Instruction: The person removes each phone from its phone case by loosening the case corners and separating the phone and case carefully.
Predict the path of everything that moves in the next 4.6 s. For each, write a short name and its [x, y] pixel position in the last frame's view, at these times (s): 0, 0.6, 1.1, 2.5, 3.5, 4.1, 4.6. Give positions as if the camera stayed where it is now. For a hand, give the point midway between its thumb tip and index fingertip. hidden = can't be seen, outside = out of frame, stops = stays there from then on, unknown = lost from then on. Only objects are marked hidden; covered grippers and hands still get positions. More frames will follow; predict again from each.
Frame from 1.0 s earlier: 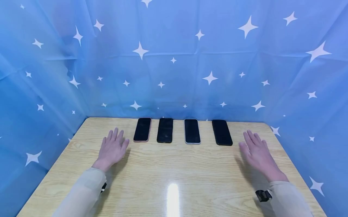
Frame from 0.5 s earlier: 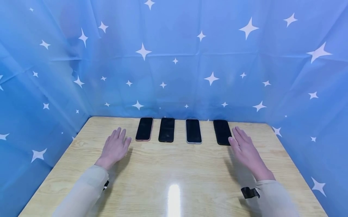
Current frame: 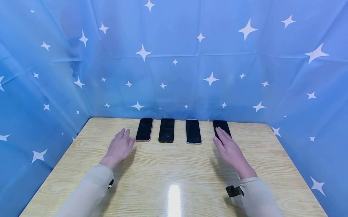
pink phone case: [145, 130] [145, 130] [145, 130] [146, 129] [153, 128] [166, 129] [180, 133]
black smartphone with silver edge: [145, 130] [145, 130] [145, 130] [146, 128] [154, 128] [166, 129] [180, 132]
left hand: [135, 133] [142, 131] [144, 132] [148, 133] [153, 132] [166, 133] [179, 137]
right hand: [220, 132] [204, 135] [195, 134] [185, 140] [191, 139] [194, 137] [197, 130]

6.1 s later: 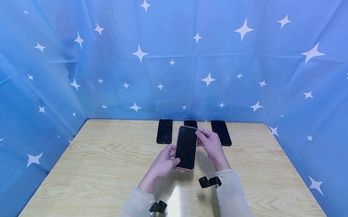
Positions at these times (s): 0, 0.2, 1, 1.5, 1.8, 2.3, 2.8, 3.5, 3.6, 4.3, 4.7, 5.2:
pink phone case: [186, 148] [186, 148] [185, 150] [186, 151] [186, 151] [184, 149] [180, 144] [178, 138] stops
black smartphone with silver edge: [186, 148] [186, 148] [185, 150] [186, 151] [186, 151] [184, 149] [180, 143] [178, 138] [177, 138] [179, 138] [178, 139] [176, 139]
left hand: [185, 156] [185, 155] [185, 158] [184, 159] [185, 159] [183, 157] [180, 152] [178, 146] stops
right hand: [200, 132] [200, 131] [199, 134] [200, 134] [201, 134] [199, 134] [194, 138] [191, 148] [191, 150] [190, 155] [190, 157] [188, 155]

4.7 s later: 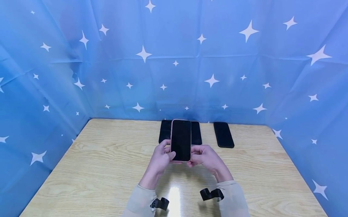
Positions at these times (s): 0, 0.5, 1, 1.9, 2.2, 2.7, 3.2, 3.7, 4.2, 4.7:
pink phone case: [181, 140] [179, 140] [177, 140] [178, 140] [178, 140] [177, 142] [175, 141] [171, 141] [165, 139] [159, 136]
left hand: [180, 148] [179, 148] [177, 147] [179, 147] [179, 148] [176, 149] [175, 148] [172, 146] [164, 145] [158, 143]

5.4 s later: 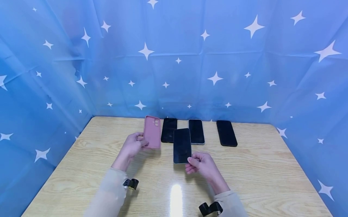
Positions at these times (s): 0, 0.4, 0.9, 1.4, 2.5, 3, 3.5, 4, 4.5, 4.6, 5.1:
pink phone case: [152, 133] [149, 131] [147, 130] [145, 129] [144, 129] [146, 129] stops
black smartphone with silver edge: [182, 146] [178, 150] [174, 155] [170, 159] [166, 163] stops
left hand: [150, 138] [148, 137] [145, 135] [144, 134] [143, 134] [144, 134] [146, 134] [147, 133] [144, 137] stops
right hand: [193, 162] [189, 165] [184, 171] [179, 174] [177, 180] [178, 178] [183, 166] [189, 158] [190, 157] [191, 157] [189, 153]

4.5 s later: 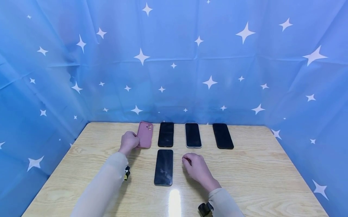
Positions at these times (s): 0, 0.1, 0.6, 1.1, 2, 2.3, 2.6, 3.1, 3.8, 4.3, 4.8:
left hand: [141, 141] [140, 142] [140, 140] [140, 139] [140, 136] [143, 133] [147, 134] [154, 137] [156, 137] [155, 136] [153, 136]
right hand: [187, 160] [188, 160] [186, 157] [185, 154] [185, 149] [184, 148] [182, 148] [180, 145] [181, 145] [179, 141] [180, 141]

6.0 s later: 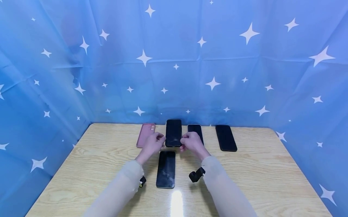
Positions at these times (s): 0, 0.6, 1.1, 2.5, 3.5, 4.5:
black smartphone in black case: [173, 133] [176, 133] [179, 135] [186, 148] [187, 150] [181, 141]
left hand: [169, 137] [175, 140] [178, 143] [183, 159] [183, 161] [180, 152]
right hand: [186, 140] [189, 142] [192, 144] [201, 132] [203, 135] [195, 139]

